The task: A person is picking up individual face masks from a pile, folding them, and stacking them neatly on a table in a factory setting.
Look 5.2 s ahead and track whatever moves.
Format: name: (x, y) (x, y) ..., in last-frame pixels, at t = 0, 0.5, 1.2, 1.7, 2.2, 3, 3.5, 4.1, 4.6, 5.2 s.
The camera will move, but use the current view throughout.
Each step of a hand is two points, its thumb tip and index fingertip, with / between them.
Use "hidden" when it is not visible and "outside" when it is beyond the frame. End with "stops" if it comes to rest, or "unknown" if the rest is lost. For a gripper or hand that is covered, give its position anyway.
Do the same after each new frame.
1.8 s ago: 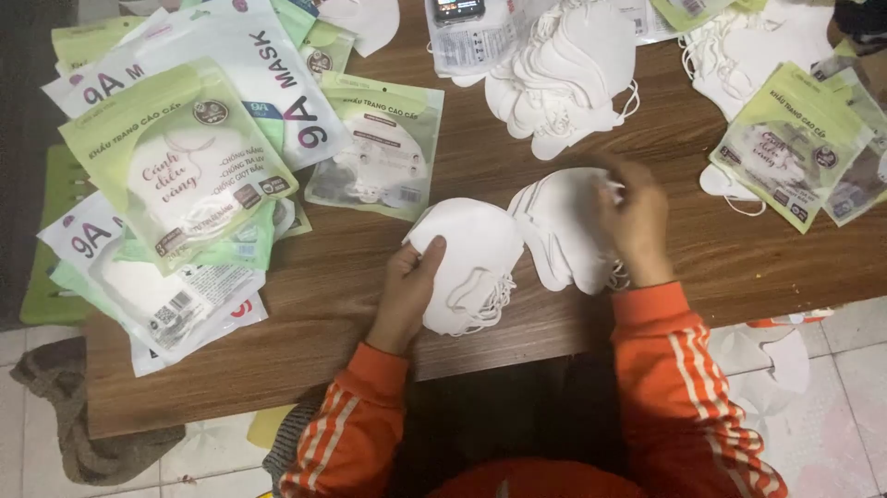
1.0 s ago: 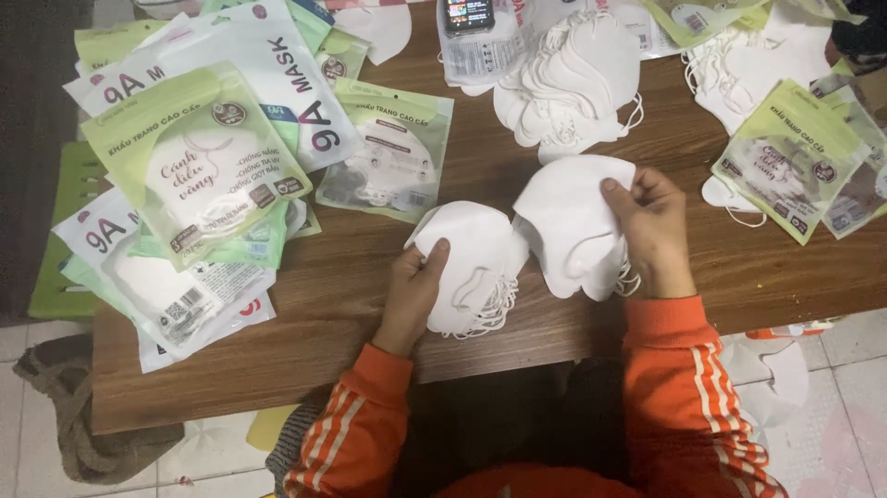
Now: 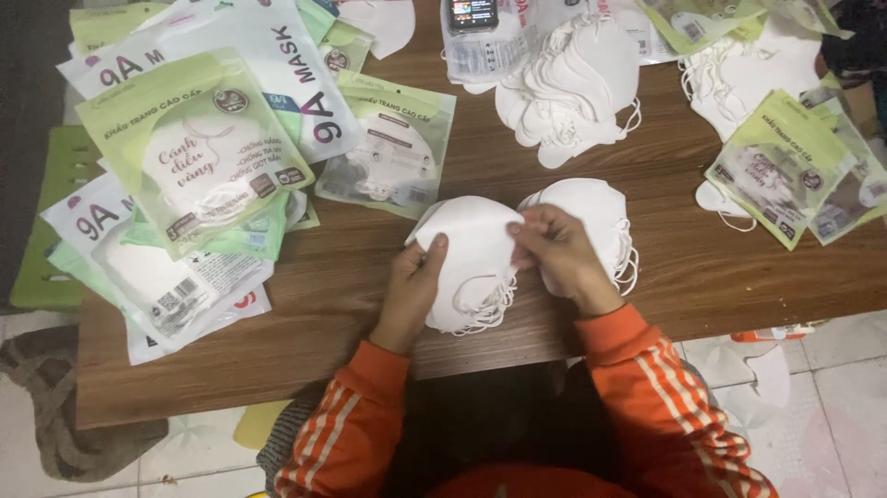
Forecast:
white face mask: (588, 227) (588, 227) (565, 212) (478, 254) (475, 258) (478, 262) (475, 265) (471, 262) hidden hidden
white face mask: hidden hidden hidden (597, 230) (597, 230) (597, 230) (592, 245) (601, 223) (488, 253) (481, 255)
right hand: (510, 227)/(516, 221) (570, 207)/(604, 165) (615, 168)/(609, 167) (524, 213)/(522, 210) (515, 217)/(512, 214) (571, 220)/(592, 195) (585, 214)/(602, 191) (631, 183)/(633, 171) (520, 211)/(525, 205) (506, 218)/(510, 212)

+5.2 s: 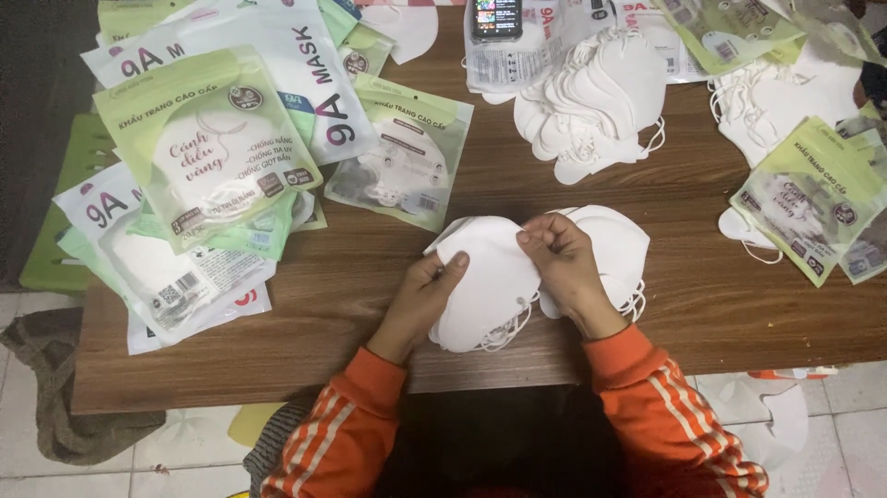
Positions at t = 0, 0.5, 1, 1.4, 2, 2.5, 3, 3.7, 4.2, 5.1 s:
stack of white face masks: (481, 284) (482, 287) (488, 296) (490, 295) (477, 296) (490, 299) (492, 300) (483, 292) (481, 289) (482, 299)
white face mask: (486, 281) (502, 288) (508, 307) (510, 307) hidden hidden hidden hidden hidden hidden
white face mask: (610, 252) (610, 252) (610, 252) (611, 285) (570, 308) (522, 313) (522, 313) (505, 305) (500, 302) hidden
white face mask: hidden hidden hidden hidden hidden (624, 277) (624, 277) (624, 277) (610, 279) (511, 316)
left hand: (470, 246)/(482, 260) (458, 249)/(471, 258) (473, 261)/(482, 264) (469, 264)/(462, 251) (475, 269)/(487, 279) (462, 257)/(485, 262) (490, 282)/(494, 276) (462, 273)/(469, 248) (464, 267)/(471, 251) (470, 256)/(491, 282)
right hand: (519, 236)/(523, 230) (591, 252)/(617, 211) (591, 253)/(610, 227) (623, 229)/(620, 219) (555, 248)/(553, 239) (531, 251)/(530, 248) (514, 262)/(523, 223) (599, 253)/(613, 224) (614, 235)/(617, 223) (521, 246)/(527, 237)

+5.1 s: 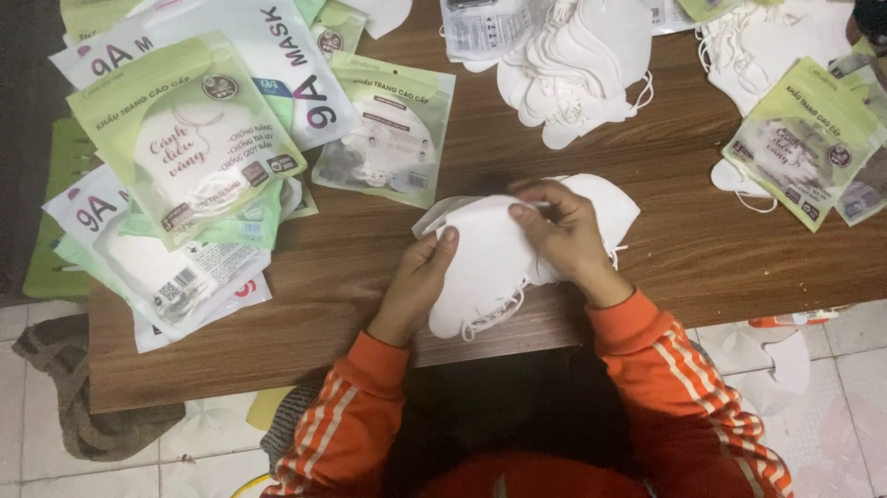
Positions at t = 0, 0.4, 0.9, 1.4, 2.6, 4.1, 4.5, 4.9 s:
white face mask: (484, 263) (517, 274) (488, 264) (476, 263) (480, 265) (473, 264) hidden hidden
white face mask: hidden hidden (586, 219) (586, 219) (586, 219) (572, 238) (490, 270) (480, 270)
left hand: (457, 221)/(481, 246) (452, 222)/(474, 246) (462, 230)/(475, 245) (448, 224)/(463, 234) (460, 232)/(460, 233) (450, 226)/(463, 222) (463, 235)/(471, 237) (455, 232)/(463, 237)
right hand: (509, 207)/(514, 199) (530, 215)/(530, 205) (514, 211)/(515, 202) (580, 205)/(604, 169) (588, 202)/(597, 181) (578, 211)/(589, 192) (492, 244)/(493, 228) (575, 196)/(599, 159)

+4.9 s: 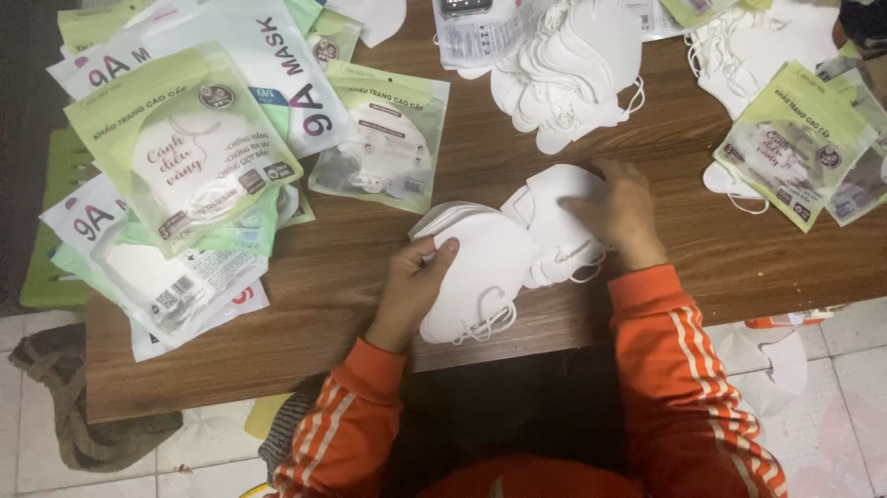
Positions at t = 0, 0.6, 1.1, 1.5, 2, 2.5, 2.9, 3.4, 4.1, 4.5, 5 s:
white face mask: (565, 217) (567, 216) (567, 219) (488, 258) (474, 265) (470, 264) (472, 266) (471, 267) (468, 266) hidden hidden
white face mask: hidden hidden hidden (571, 225) (571, 225) (571, 225) (571, 225) (569, 234) (585, 209) (513, 258) (484, 273)
left hand: (452, 238)/(460, 243) (453, 237)/(461, 242) (444, 230)/(453, 234) (444, 227)/(457, 231) (445, 227)/(459, 230) (443, 227)/(456, 228) (441, 232)/(455, 232) (445, 231)/(459, 233) (445, 233)/(434, 266) (445, 237)/(455, 240) (455, 244)/(464, 247)
right hand: (570, 202)/(593, 165) (581, 199)/(591, 182) (573, 191)/(580, 161) (500, 232)/(513, 200) (484, 243)/(500, 215) (572, 207)/(585, 179) (567, 222)/(588, 180) (599, 200)/(601, 190) (628, 177)/(637, 163) (526, 213)/(529, 207) (502, 233)/(507, 227)

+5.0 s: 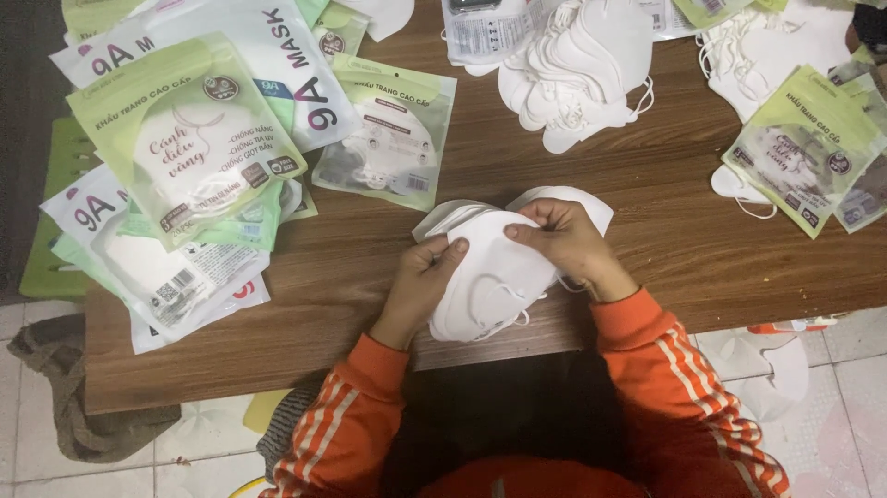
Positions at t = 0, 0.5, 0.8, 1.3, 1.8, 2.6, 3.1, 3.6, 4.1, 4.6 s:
white face mask: (571, 212) (571, 212) (571, 212) (562, 231) (615, 198) (511, 268) (497, 276) (489, 281) (477, 272) (471, 271)
left hand: (459, 242)/(467, 244) (451, 236)/(462, 240) (448, 238)/(458, 240) (449, 231)/(461, 232) (450, 234)/(464, 237) (459, 237)/(468, 236) (462, 234)/(471, 229) (477, 254)/(486, 231) (455, 244)/(464, 221) (454, 237)/(458, 219)
right hand: (506, 231)/(512, 226) (537, 212)/(538, 202) (565, 219)/(583, 190) (595, 202)/(592, 189) (660, 163)/(668, 149) (526, 214)/(529, 211) (502, 225)/(515, 203) (505, 225)/(500, 206) (554, 211)/(581, 174) (585, 182)/(592, 171)

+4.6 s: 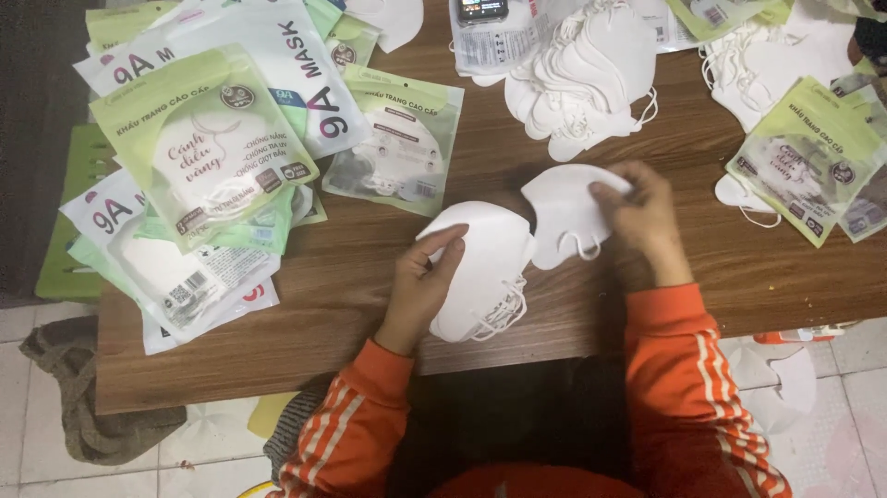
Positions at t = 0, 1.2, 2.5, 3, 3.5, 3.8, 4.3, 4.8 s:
stack of white face masks: (477, 270) (381, 222) (428, 276) (460, 272) (459, 267) (458, 277) (469, 293) (464, 289)
thick stack of white face masks: hidden (460, 277) (611, 217) (620, 218) (614, 227) stops
white face mask: (571, 210) (366, 229) (318, 336) (451, 315) (461, 310) (449, 337) hidden hidden
white face mask: hidden hidden hidden (625, 209) (596, 220) (530, 291) (485, 291) (468, 288)
left hand: (460, 242)/(464, 225) (339, 208)/(352, 205) (404, 240)/(414, 239) (444, 234)/(438, 233) (446, 232)/(439, 230) (469, 247)/(463, 245) (457, 254)/(474, 277) (453, 254)/(462, 278)
right hand: (589, 190)/(596, 179) (443, 286)/(441, 255) (595, 198)/(639, 148) (600, 195)/(623, 144) (617, 197)/(625, 182) (539, 251)/(541, 240) (500, 250)/(505, 245) (510, 229)/(517, 219)

